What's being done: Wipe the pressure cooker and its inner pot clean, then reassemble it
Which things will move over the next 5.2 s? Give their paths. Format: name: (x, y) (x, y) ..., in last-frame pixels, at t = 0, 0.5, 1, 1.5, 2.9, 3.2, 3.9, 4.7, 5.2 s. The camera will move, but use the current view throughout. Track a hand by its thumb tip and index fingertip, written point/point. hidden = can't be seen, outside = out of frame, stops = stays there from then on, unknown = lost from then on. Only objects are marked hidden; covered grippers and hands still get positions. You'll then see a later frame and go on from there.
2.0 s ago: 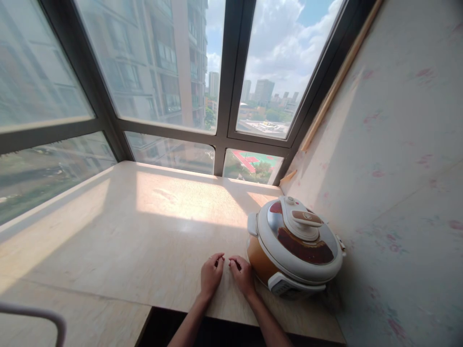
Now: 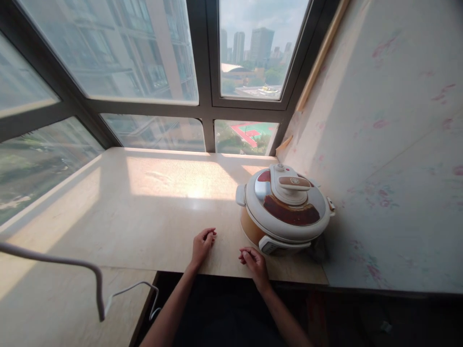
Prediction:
white and gold pressure cooker: (284, 209) (284, 209) (284, 209) (282, 209) (107, 218) (101, 218) (97, 217) stops
left hand: (212, 233)/(216, 230) (215, 233)/(218, 230) (234, 201)/(231, 195) (243, 193)/(244, 195) (42, 218)/(42, 222) (33, 216)/(36, 219) (69, 240)/(82, 229) (232, 241)/(238, 241) (240, 232)/(244, 232)
right hand: (243, 250)/(239, 251) (243, 254)/(241, 251) (335, 225)/(331, 219) (326, 197)/(319, 196) (151, 191)/(154, 188) (145, 192)/(149, 186) (162, 205)/(167, 201) (253, 226)/(254, 225) (253, 229)/(250, 227)

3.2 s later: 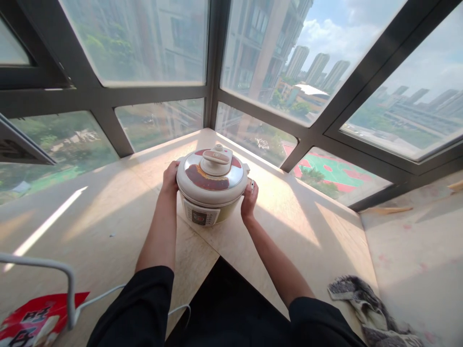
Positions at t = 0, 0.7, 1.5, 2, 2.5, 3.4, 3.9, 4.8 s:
left hand: (179, 162)/(179, 164) (222, 202)/(229, 198) (293, 274)/(299, 279) (303, 270)/(306, 274) (302, 266)/(306, 269) (298, 271)/(304, 275) (297, 276)/(304, 280) (297, 279)/(304, 282)
right hand: (250, 185)/(249, 179) (254, 203)/(254, 199) (324, 277)/(321, 274) (320, 279)/(315, 273) (319, 281)/(316, 271) (323, 281)/(317, 274) (315, 279)/(309, 273) (314, 279)/(309, 272)

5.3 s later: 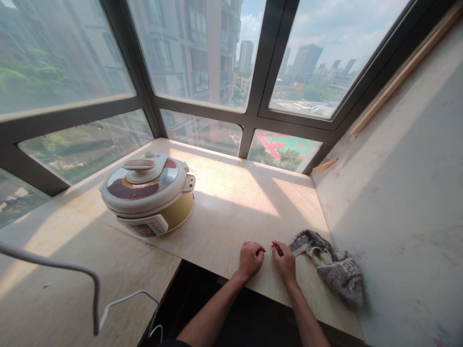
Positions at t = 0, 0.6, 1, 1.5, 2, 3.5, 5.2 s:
white and gold pressure cooker: (148, 196) (148, 196) (148, 196) (148, 196) (148, 196) (148, 196) (203, 212)
left hand: (260, 252)/(266, 254) (260, 250)/(265, 252) (260, 250)/(265, 253) (260, 252)/(266, 254) (259, 255)/(265, 257) (224, 246)/(232, 246) unknown
right hand: (274, 247)/(272, 243) (276, 246)/(271, 242) (276, 249)/(272, 244) (276, 250)/(272, 246) (275, 250)/(273, 246) (245, 230)/(246, 225) (243, 198)/(245, 200)

